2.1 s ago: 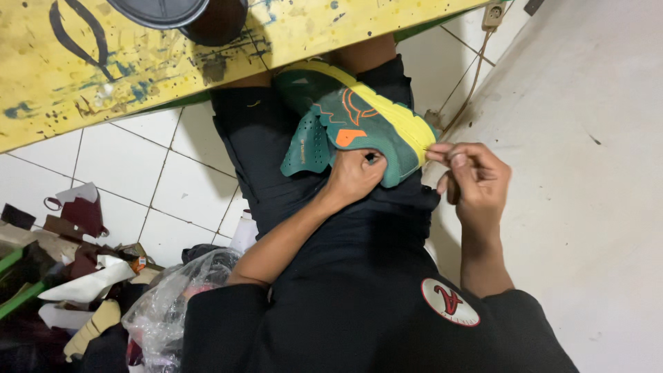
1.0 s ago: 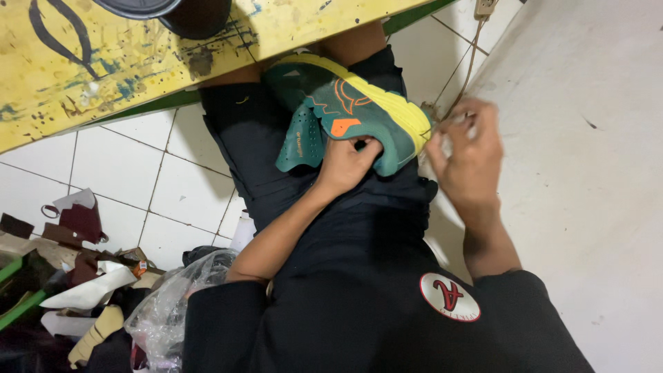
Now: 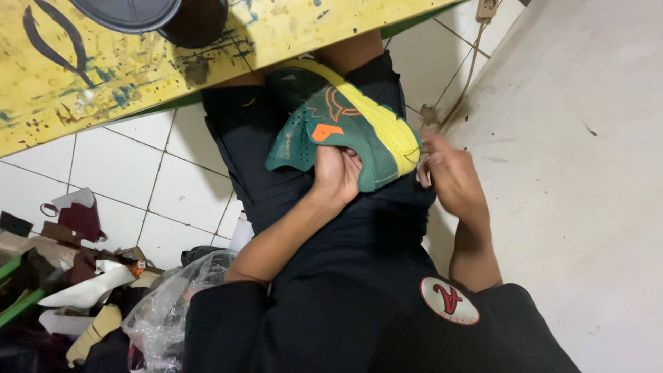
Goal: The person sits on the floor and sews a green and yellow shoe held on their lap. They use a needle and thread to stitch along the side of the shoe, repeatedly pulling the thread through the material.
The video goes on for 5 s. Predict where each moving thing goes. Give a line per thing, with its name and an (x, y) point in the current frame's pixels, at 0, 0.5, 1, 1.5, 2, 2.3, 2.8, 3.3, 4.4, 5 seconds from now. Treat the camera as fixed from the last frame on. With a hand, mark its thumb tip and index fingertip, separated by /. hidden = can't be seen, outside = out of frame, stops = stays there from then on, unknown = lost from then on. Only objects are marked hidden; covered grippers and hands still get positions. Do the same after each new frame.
stitching needle awl: (425, 166) (440, 166) (436, 161) (433, 158) (430, 154) (436, 160) (418, 161) (415, 161) (418, 151) hidden
left hand: (341, 117)/(354, 118) (348, 120)/(348, 135) (379, 157)/(374, 154) (374, 150)/(370, 160) (369, 154)/(367, 159) (365, 159)/(365, 158) (371, 157)/(371, 150) (369, 159)/(371, 150) (375, 156)/(379, 145) (374, 150)/(373, 138)
right hand: (432, 148)/(421, 154) (389, 170)/(426, 138) (383, 175)/(415, 163) (378, 182)/(417, 181) (444, 115)/(467, 113) (444, 136)/(440, 113) (417, 168)/(416, 163) (423, 166)/(419, 165) (414, 155)/(429, 162) (441, 160)/(433, 167)

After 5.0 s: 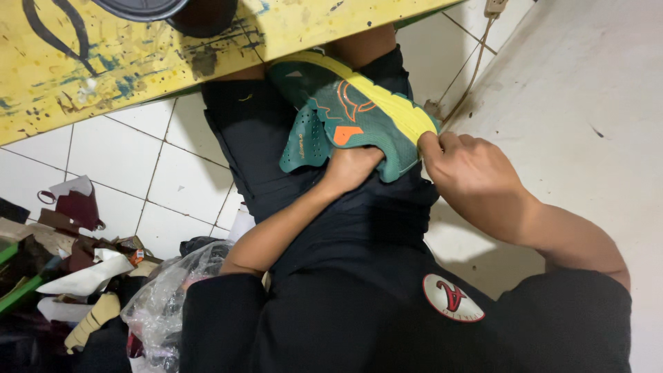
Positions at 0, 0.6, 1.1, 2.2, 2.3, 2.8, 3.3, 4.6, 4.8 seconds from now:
green and yellow shoe: (352, 114) (359, 114) (363, 112) (357, 108) (357, 106) (360, 103) (364, 107) (365, 117) (361, 123)
left hand: (381, 143)/(380, 131) (396, 148)/(393, 145) (388, 133)/(383, 139) (380, 132)/(382, 122) (378, 130)/(380, 120) (368, 122)/(355, 135) (367, 117)/(359, 138) (387, 150)/(391, 138) (384, 156)/(388, 144)
right hand: (452, 156)/(444, 162) (462, 150)/(452, 155) (476, 149)/(472, 157) (444, 130)/(447, 131) (447, 124)/(456, 124) (420, 168)/(428, 168) (426, 165)/(459, 92) (416, 164)/(453, 141) (404, 165)/(446, 162)

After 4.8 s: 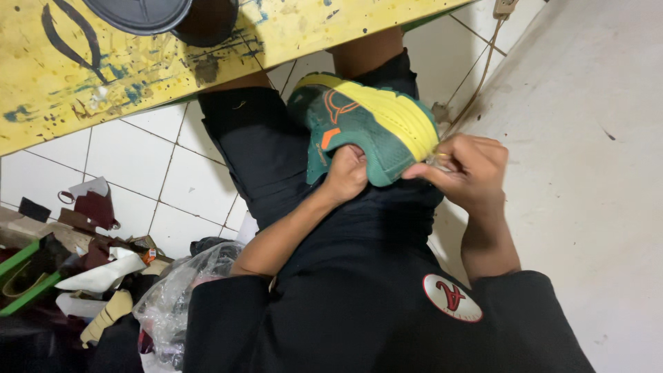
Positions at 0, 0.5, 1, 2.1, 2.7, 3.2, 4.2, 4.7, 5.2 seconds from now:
stitching needle awl: hidden hidden (442, 145) (416, 156) (429, 151) (429, 147) hidden hidden hidden
left hand: (388, 159)/(393, 146) (382, 159)/(385, 149) (377, 162)/(380, 153) (380, 163)/(383, 158) (391, 163)/(396, 161) (399, 158)/(403, 157) (377, 133)/(376, 123) (400, 148)/(401, 145) (401, 143)/(406, 132)
right hand: (404, 168)/(446, 165) (390, 166)/(446, 173) (456, 112)/(458, 95) (429, 161)/(416, 155) (446, 161)/(440, 161) (434, 151)/(451, 158) (455, 151)/(448, 152) (454, 150)/(450, 150) (470, 132)/(453, 134)

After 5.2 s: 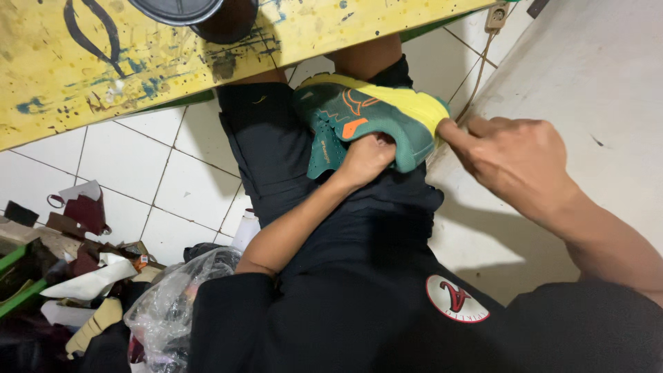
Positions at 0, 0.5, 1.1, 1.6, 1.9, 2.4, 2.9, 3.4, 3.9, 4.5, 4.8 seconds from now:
stitching needle awl: hidden (482, 118) (471, 129) hidden hidden hidden hidden hidden hidden hidden hidden
left hand: (405, 143)/(409, 133) (393, 128)/(395, 132) (379, 124)/(384, 117) (381, 130)/(381, 120) (352, 108)/(375, 103) (336, 111)/(354, 106) (331, 110)/(354, 106) (334, 111)/(353, 105) (363, 148)/(345, 164) (371, 140)/(377, 133) (347, 140)/(352, 133)
right hand: (474, 131)/(458, 133) (503, 109)/(488, 127) (470, 143)/(481, 110) (457, 119)/(451, 116) (474, 103)/(486, 99) (416, 185)/(424, 184) (442, 133)/(435, 96) (399, 170)/(429, 119) (387, 161)/(435, 173) (389, 162)/(435, 178) (397, 172)/(427, 171)

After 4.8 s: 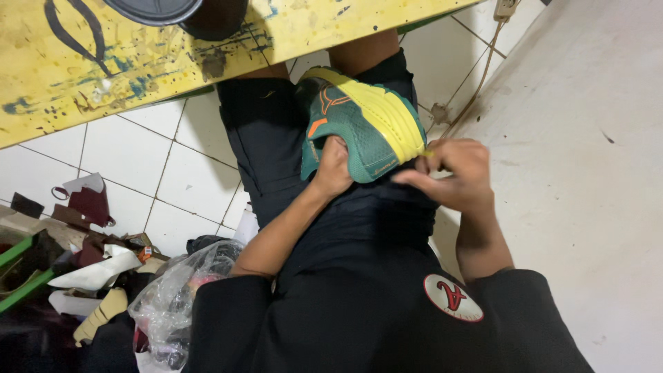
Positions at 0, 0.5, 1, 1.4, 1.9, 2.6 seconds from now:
stitching needle awl: hidden hidden (414, 152) (418, 149) (430, 144) (436, 130)
left hand: (345, 141)/(351, 133) (334, 146)/(338, 139) (343, 149)/(348, 142) (356, 149)/(359, 141) (398, 148)/(402, 138) (398, 146)/(404, 138)
right hand: (394, 177)/(426, 176) (442, 152)/(441, 149) (416, 161)/(412, 156) (428, 157)/(417, 153) (442, 153)/(434, 149) (444, 139)/(450, 138)

